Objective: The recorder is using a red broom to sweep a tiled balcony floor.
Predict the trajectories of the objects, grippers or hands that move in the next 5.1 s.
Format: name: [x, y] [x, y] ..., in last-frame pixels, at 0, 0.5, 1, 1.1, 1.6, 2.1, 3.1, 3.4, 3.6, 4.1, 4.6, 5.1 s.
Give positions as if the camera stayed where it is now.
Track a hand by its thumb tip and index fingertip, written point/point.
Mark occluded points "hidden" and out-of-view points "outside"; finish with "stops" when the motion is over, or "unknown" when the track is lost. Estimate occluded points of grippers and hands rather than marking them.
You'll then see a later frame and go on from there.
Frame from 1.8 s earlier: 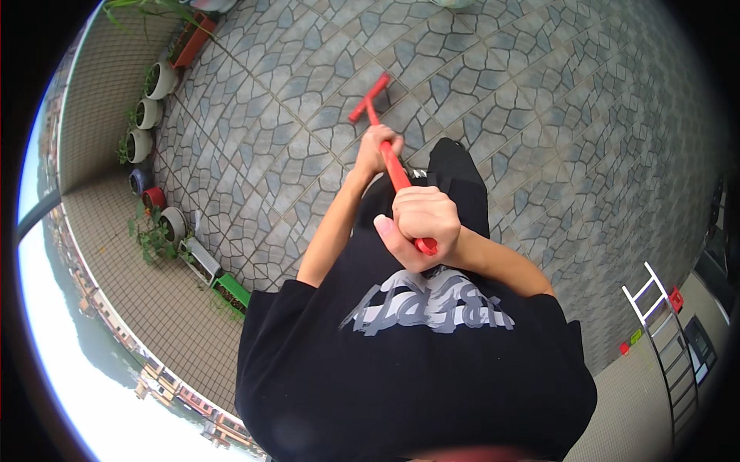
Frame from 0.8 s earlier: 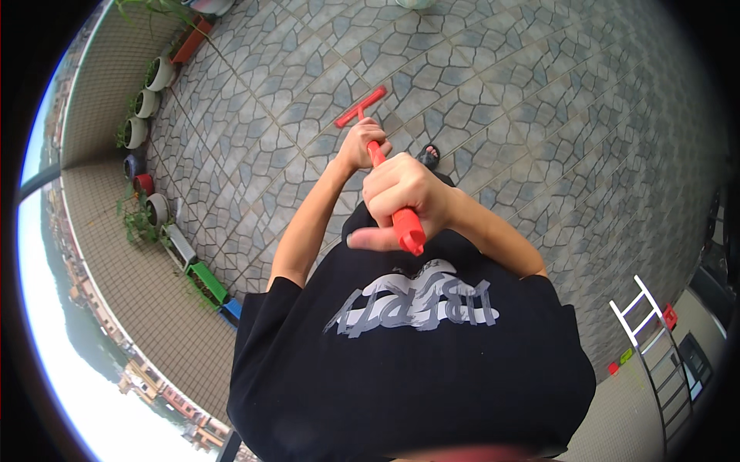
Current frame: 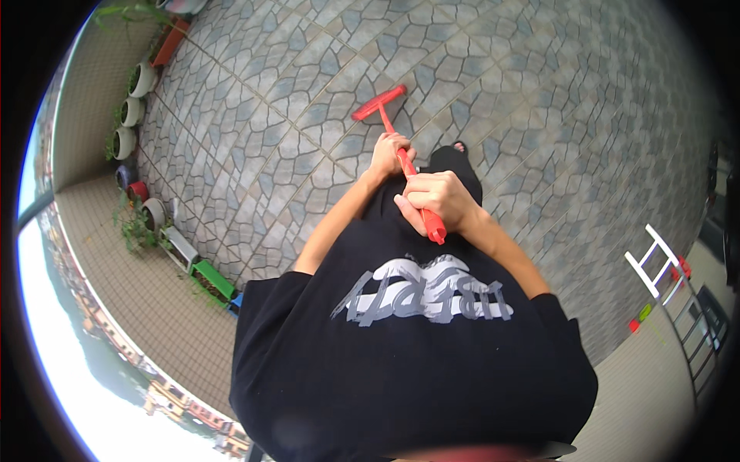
red broom: [406, 163] [431, 140] [500, 201] [504, 215] [505, 244] [515, 269] [543, 306] [555, 329] [554, 329] [584, 313] [585, 319] [588, 338]
left hand: [412, 155]/[403, 156] [423, 138]/[413, 141] [483, 193]/[473, 196] [485, 195]/[475, 200] [498, 222]/[491, 223] [502, 243]/[495, 248] [533, 283]/[529, 285] [547, 304]/[543, 307] [544, 302]/[539, 306] [571, 294]/[567, 298] [574, 300]/[570, 303] [582, 318]/[579, 320]
right hand: [400, 201]/[422, 209] [450, 181]/[462, 187] [528, 256]/[539, 257] [535, 271]/[545, 272] [521, 286]/[527, 290] [540, 309]/[544, 309] [557, 340]/[560, 340] [566, 362]/[570, 362] [569, 357]/[572, 357] [598, 340]/[600, 339] [598, 343]/[601, 341] [596, 362]/[600, 361]

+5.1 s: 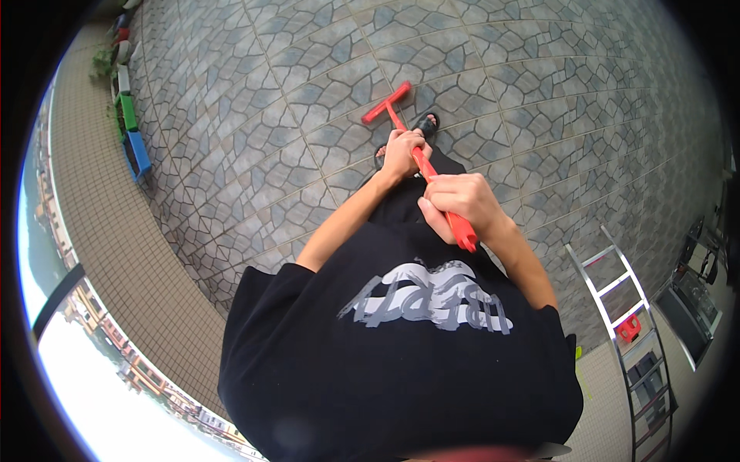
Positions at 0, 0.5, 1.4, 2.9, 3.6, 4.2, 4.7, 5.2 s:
red broom: [422, 162] [419, 176] [503, 223] [481, 233] [492, 278] [524, 298] [530, 330] [513, 318]
left hand: [427, 149]/[420, 152] [415, 167]/[407, 165] [489, 203]/[482, 202] [488, 238]/[480, 238] [473, 253]/[475, 249] [512, 284]/[514, 282] [514, 319]/[517, 319] [494, 287]/[496, 287]
right hand: [426, 204]/[445, 211] [442, 217]/[448, 221] [527, 276]/[529, 279] [568, 366]/[581, 342] [499, 333]/[499, 334] [518, 331]/[513, 331] [531, 355]/[529, 354] [521, 366]/[520, 368]

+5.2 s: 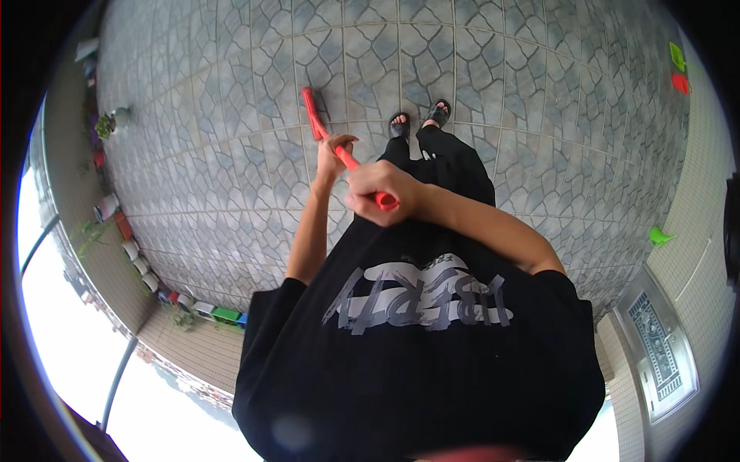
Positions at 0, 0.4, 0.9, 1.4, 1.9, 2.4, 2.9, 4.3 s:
red broom: [345, 156] [383, 134] [373, 141] [377, 164] [517, 150] [627, 156] [651, 101] [661, 128]
left hand: [353, 144]/[359, 140] [397, 125]/[403, 121] [384, 132]/[385, 128] [390, 149]/[394, 147] [479, 138]/[482, 138] [584, 137]/[586, 138] [610, 95]/[611, 96] [635, 119]/[633, 112]
right hand: [357, 207]/[381, 205] [361, 193]/[383, 196] [385, 173]/[394, 185] [368, 229]/[395, 237] [583, 198]/[584, 214] [669, 208]/[667, 223] [696, 136]/[697, 150] [688, 153]/[689, 167]

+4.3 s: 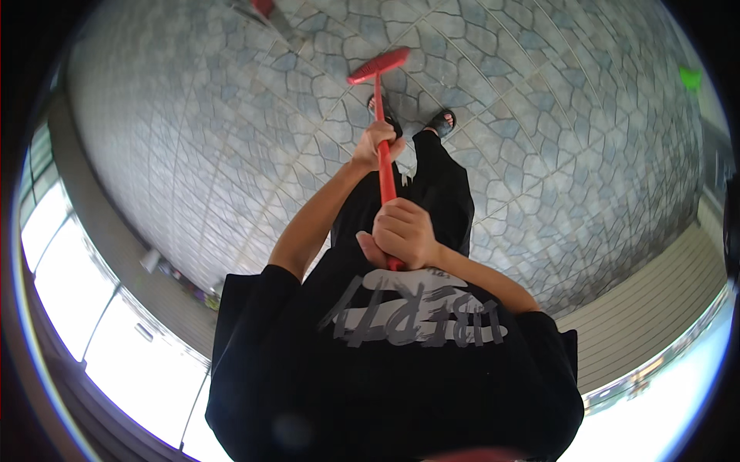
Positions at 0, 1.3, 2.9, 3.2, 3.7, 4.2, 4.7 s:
red broom: [385, 159] [300, 290] [242, 278] [198, 269] [168, 240] [180, 261] [158, 252]
left hand: [402, 137]/[384, 144] [316, 260]/[317, 268] [269, 252]/[259, 250] [216, 244]/[219, 243] [174, 214]/[180, 219] [193, 236]/[197, 241] [169, 226]/[172, 228]
right hand: [363, 230]/[387, 242] [305, 335]/[302, 331] [224, 317]/[218, 309] [177, 298]/[171, 291] [167, 272]/[164, 272] [168, 291]/[165, 289] [148, 285]/[143, 278]

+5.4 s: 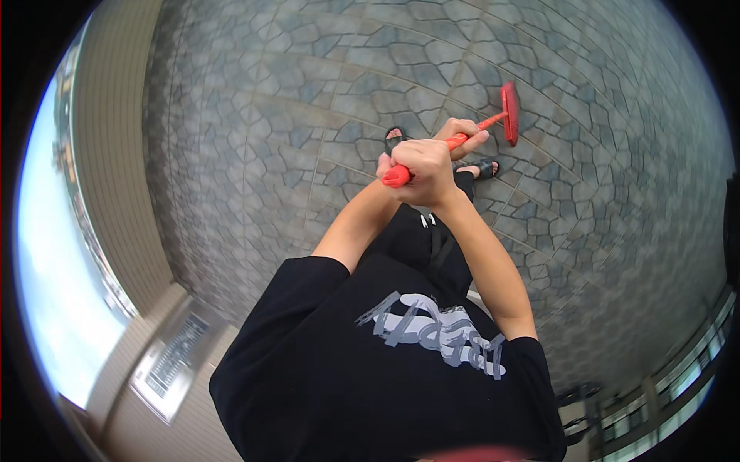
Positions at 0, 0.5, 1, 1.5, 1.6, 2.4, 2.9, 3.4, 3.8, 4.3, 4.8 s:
red broom: [456, 141] [350, 145] [302, 201] [275, 222] [264, 223] [412, 173] [448, 213] [479, 211] [395, 169] [457, 200] [452, 195]
left hand: [484, 139]/[478, 134] [388, 126]/[387, 137] [325, 170]/[329, 176] [291, 182]/[304, 195] [281, 180]/[296, 189] [424, 148]/[413, 157] [437, 166]/[430, 185] [478, 165]/[463, 177] [406, 147]/[392, 156] [461, 170]/[450, 184] [447, 161]/[436, 176]
right hand: [382, 164]/[402, 173] [290, 201]/[294, 197] [269, 276]/[270, 265] [249, 328]/[251, 314] [238, 337]/[244, 320] [416, 247]/[439, 242] [467, 335]/[495, 327] [471, 339]/[504, 338] [414, 239]/[433, 236] [453, 297]/[472, 296] [470, 290]/[489, 289]

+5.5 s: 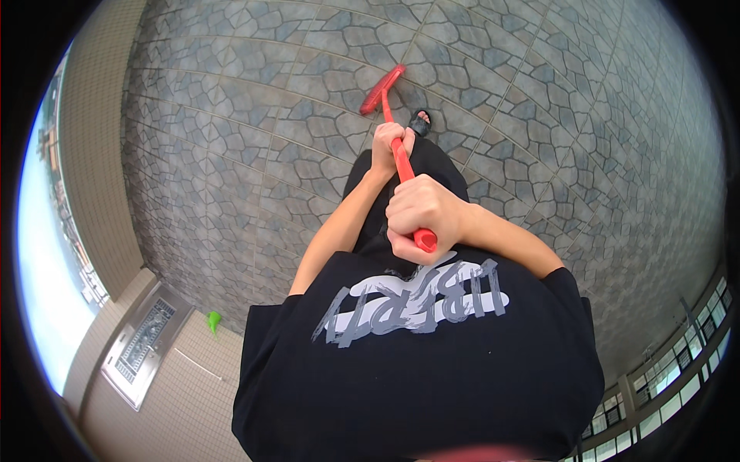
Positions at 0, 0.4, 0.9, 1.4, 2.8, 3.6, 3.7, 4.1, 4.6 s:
red broom: [400, 154] [391, 168] [466, 218] [470, 160] [508, 236] [547, 235] [552, 232] [554, 257] [541, 240]
left hand: [409, 131]/[398, 144] [402, 140]/[391, 149] [471, 184]/[463, 190] [465, 134]/[454, 141] [502, 207]/[493, 213] [529, 210]/[522, 217] [534, 210]/[528, 217] [533, 220]/[528, 233] [517, 210]/[518, 223]
right hand: [398, 237]/[421, 233] [409, 239]/[425, 236] [474, 290]/[493, 290] [499, 227]/[518, 228] [526, 314]/[539, 313] [572, 307]/[586, 302] [579, 307]/[593, 300] [586, 331]/[599, 322] [591, 290]/[596, 282]

